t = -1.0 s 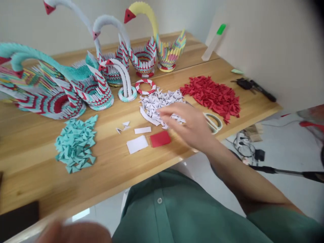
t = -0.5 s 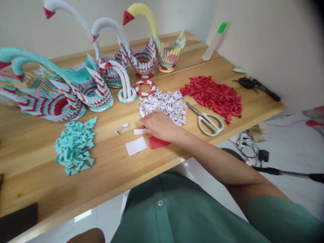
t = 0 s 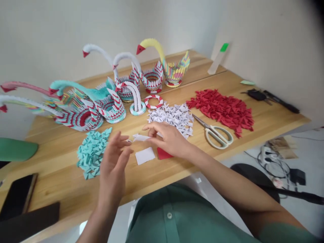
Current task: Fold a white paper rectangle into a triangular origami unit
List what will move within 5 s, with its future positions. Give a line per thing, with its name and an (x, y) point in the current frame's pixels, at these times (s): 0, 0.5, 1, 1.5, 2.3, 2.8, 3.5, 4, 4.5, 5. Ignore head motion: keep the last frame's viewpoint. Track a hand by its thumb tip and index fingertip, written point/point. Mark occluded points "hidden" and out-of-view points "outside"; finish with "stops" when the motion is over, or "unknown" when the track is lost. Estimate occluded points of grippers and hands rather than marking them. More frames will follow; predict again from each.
small folded white paper strip: (142, 138) (131, 127) (131, 130) (133, 131) (137, 131) (136, 130) (135, 132) stops
left hand: (132, 147)/(126, 133) (127, 126)/(130, 135) (130, 131)/(133, 137) (132, 131)/(133, 136) (136, 136)/(138, 138) (137, 134)/(137, 136) (135, 135)/(136, 137) (137, 135)/(138, 139) (138, 136)/(138, 140) (136, 134)/(138, 137)
right hand: (147, 140)/(143, 132) (152, 127)/(144, 116) (136, 129)/(136, 132) (138, 133)/(136, 135) (137, 129)/(135, 125) (137, 128)/(136, 129) (136, 130)/(139, 131) (138, 127)/(140, 131) (136, 132)/(139, 134) (138, 129)/(135, 129)

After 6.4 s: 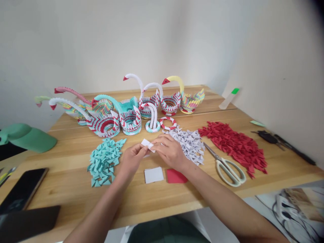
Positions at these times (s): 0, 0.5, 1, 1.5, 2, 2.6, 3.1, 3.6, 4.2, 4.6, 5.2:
small folded white paper strip: (148, 145) (149, 145) (150, 146) (152, 144) (154, 149) (151, 150) (151, 152) (152, 151) (152, 152) (153, 151) (150, 144)
right hand: (157, 148)/(151, 149) (155, 145)/(155, 146) (156, 145)/(155, 142) (154, 150)/(150, 142) (156, 146)/(154, 146) (157, 146)/(154, 147) (158, 150)/(152, 152) (155, 145)/(153, 146) (154, 148)/(154, 149) (155, 147)/(156, 149) (156, 145)/(154, 143)

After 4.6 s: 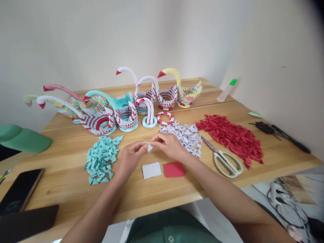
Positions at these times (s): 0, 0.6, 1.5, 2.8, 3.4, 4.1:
small folded white paper strip: (150, 147) (147, 140) (147, 141) (150, 144) (151, 142) (153, 143)
right hand: (152, 143)/(153, 144) (152, 141)/(151, 139) (152, 141)/(153, 142) (150, 142)/(154, 144) (151, 142)/(157, 144) (157, 132)/(154, 141)

